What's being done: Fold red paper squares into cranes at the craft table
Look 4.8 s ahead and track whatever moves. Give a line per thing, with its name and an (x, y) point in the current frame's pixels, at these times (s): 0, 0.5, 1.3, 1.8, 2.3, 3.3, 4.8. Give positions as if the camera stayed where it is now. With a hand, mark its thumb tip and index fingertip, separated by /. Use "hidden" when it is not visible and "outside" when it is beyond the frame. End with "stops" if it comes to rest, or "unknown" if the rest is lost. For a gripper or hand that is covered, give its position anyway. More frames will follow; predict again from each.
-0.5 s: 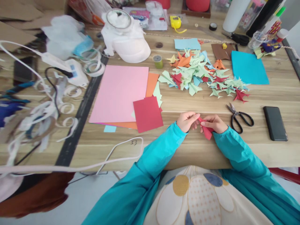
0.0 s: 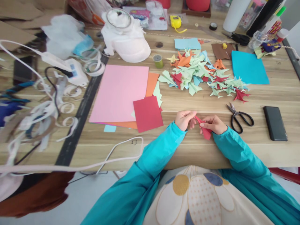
folded red paper crane: (205, 129) (204, 126) (203, 127) (204, 113) (205, 114) (205, 116) (211, 115)
left hand: (198, 110)/(196, 119) (202, 113)/(197, 120) (205, 119)/(198, 124) (202, 115)/(197, 119) (208, 122)/(204, 124) (208, 124)/(204, 126) (208, 124)/(203, 127)
right hand: (200, 125)/(200, 128) (200, 124)/(199, 126) (200, 124)/(200, 128) (205, 116)/(203, 115) (203, 116)/(205, 119) (205, 113)/(203, 121) (202, 119)/(207, 123)

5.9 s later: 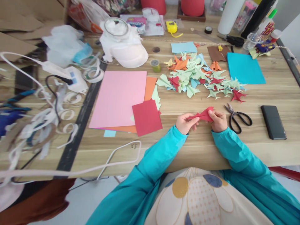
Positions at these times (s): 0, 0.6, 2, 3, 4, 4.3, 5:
folded red paper crane: (204, 116) (204, 117) (197, 120) (193, 116) (193, 116) (192, 117) (193, 120)
left hand: (201, 118)/(199, 120) (201, 119)/(197, 123) (198, 114)/(195, 112) (200, 118)/(198, 116) (201, 119)/(200, 117) stops
right hand: (208, 111)/(207, 118) (200, 121)/(200, 121) (198, 126)/(195, 116) (204, 117)/(205, 116) (200, 120)/(202, 118) (200, 121)/(201, 118) (202, 121)/(203, 121)

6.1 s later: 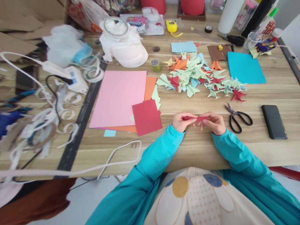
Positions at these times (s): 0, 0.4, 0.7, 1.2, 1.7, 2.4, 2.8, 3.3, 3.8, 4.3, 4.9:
left hand: (199, 120)/(198, 118) (202, 121)/(201, 119) (201, 120)/(200, 118) (200, 120)/(199, 119) (200, 120)/(199, 118) (202, 121)/(201, 119) (201, 123)/(201, 121) (193, 118)/(197, 111) (201, 126)/(201, 120) (200, 126)/(200, 122) (201, 127)/(199, 125)
right hand: (203, 121)/(201, 117) (203, 121)/(202, 118) (204, 120)/(202, 119) (207, 118)/(201, 118) (206, 119)/(201, 117) (200, 123)/(201, 121) (203, 123)/(203, 122) (207, 122)/(202, 123) (205, 125)/(197, 126) (201, 123)/(199, 121) (200, 125)/(198, 124)

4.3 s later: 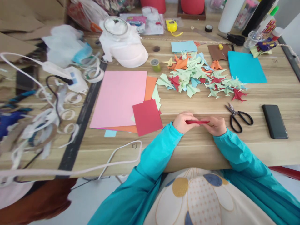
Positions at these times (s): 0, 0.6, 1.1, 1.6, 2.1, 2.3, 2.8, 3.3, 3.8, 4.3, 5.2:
folded red paper crane: (196, 122) (197, 123) (196, 121) (198, 121) (199, 122) (199, 122) (200, 120) (199, 121) (202, 120) stops

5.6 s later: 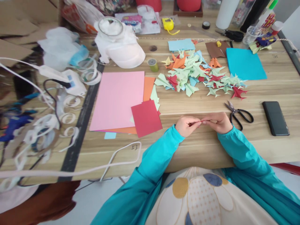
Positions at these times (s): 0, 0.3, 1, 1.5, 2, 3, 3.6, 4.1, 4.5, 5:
folded red paper crane: (201, 121) (201, 121) (199, 121) (199, 122) (199, 120) (199, 121) (197, 121) (197, 126) (197, 125) (193, 125)
left hand: (203, 123)/(202, 127) (202, 122)/(202, 127) (200, 122)/(201, 122) (199, 123)/(199, 122) (199, 122)/(199, 122) (198, 123)/(198, 123) (197, 123)/(197, 123) (199, 125)/(199, 127) (201, 127)/(200, 130) (199, 128)/(200, 125)
right hand: (203, 123)/(200, 123) (204, 123)/(200, 123) (202, 123)/(199, 121) (202, 122)/(198, 121) (201, 122)/(198, 121) (199, 124)/(199, 124) (197, 125)/(197, 120) (198, 129)/(197, 124) (198, 129)/(199, 127) (201, 125)/(201, 124)

